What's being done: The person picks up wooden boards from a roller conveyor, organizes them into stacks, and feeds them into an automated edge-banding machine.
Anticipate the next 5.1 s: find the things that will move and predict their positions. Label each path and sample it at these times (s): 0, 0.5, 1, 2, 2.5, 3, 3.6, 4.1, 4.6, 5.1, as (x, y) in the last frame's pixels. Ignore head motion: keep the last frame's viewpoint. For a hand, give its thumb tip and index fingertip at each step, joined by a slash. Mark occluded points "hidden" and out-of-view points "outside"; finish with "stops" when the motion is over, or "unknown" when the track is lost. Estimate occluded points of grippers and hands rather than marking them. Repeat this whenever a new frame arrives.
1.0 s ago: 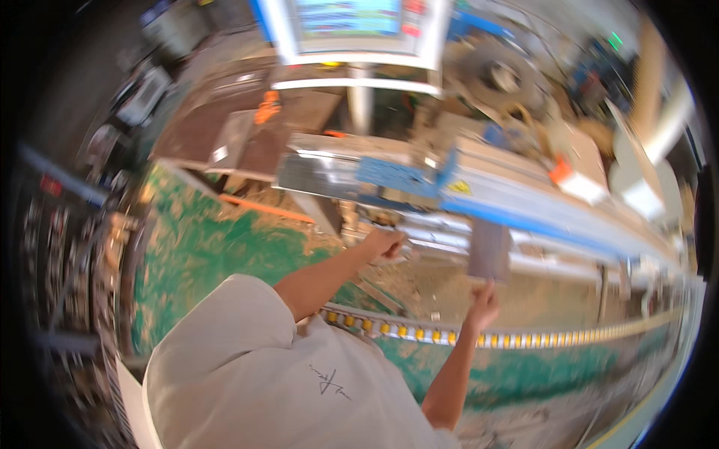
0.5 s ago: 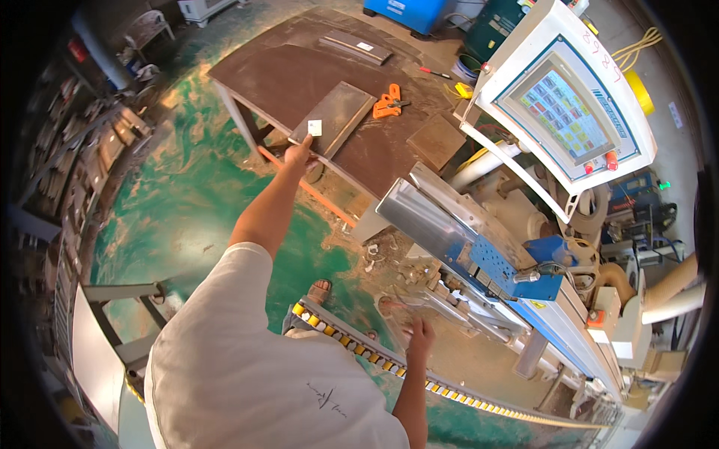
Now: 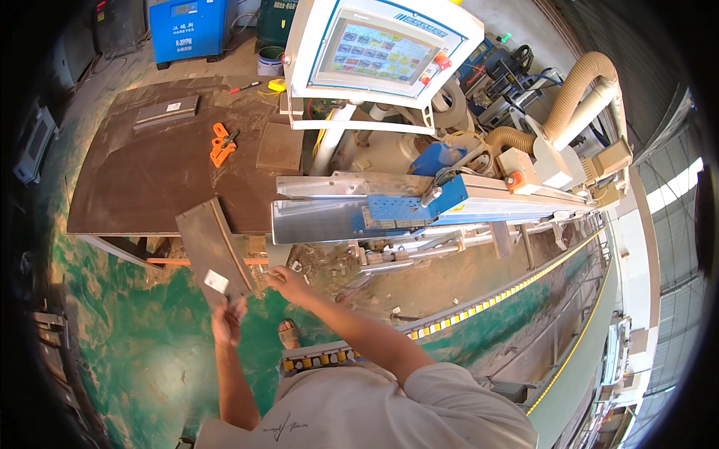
wide brown board with white label: (213, 251) (308, 262) (360, 235) (456, 238) (496, 249) hidden hidden hidden hidden hidden
narrow brown board with white label: (166, 112) (166, 112) (166, 112) (166, 112) (166, 112) (166, 112) (166, 112) (165, 110) (105, 256) hidden
left hand: (224, 300)/(229, 295) (293, 289)/(297, 286) (328, 238)/(325, 245) (398, 229)/(391, 234) (404, 250)/(403, 261) (193, 342)/(207, 317) (211, 427)/(219, 430) (156, 410)/(161, 413) (124, 391)/(132, 395) (86, 414)/(90, 411)
right hand: (267, 275)/(269, 272) (340, 256)/(336, 267) (372, 233)/(364, 244) (432, 228)/(425, 241) (447, 259)/(446, 255) (250, 316)/(248, 302) (96, 304)/(100, 301) (183, 114)/(175, 89) (93, 208)/(79, 198) unknown

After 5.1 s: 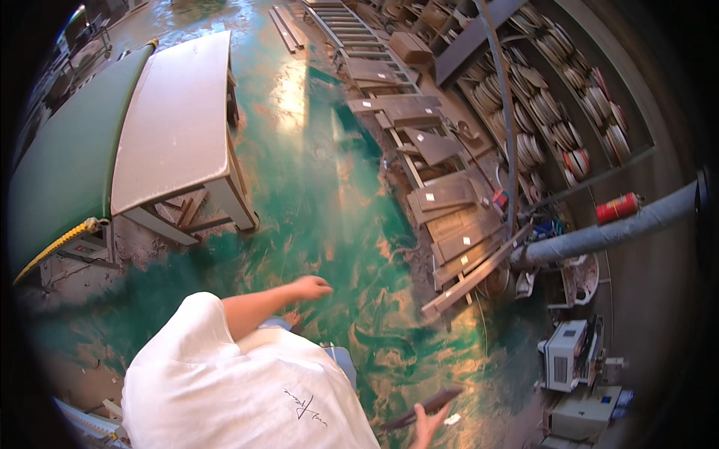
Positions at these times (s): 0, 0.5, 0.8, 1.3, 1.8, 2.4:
narrow brown board with white label: (422, 409) (373, 200) (344, 133) (274, 81) (265, 33) (217, 23)
left hand: (331, 290)/(329, 290) (354, 207)/(382, 172) (334, 146)/(328, 117) (282, 74)/(284, 89) (269, 29)/(277, 35) (222, 17)/(217, 31)
right hand: (417, 407)/(447, 396) (376, 211)/(373, 180) (354, 133)/(344, 113) (366, 118)/(366, 122) (329, 37)/(329, 38) (307, 32)/(309, 35)

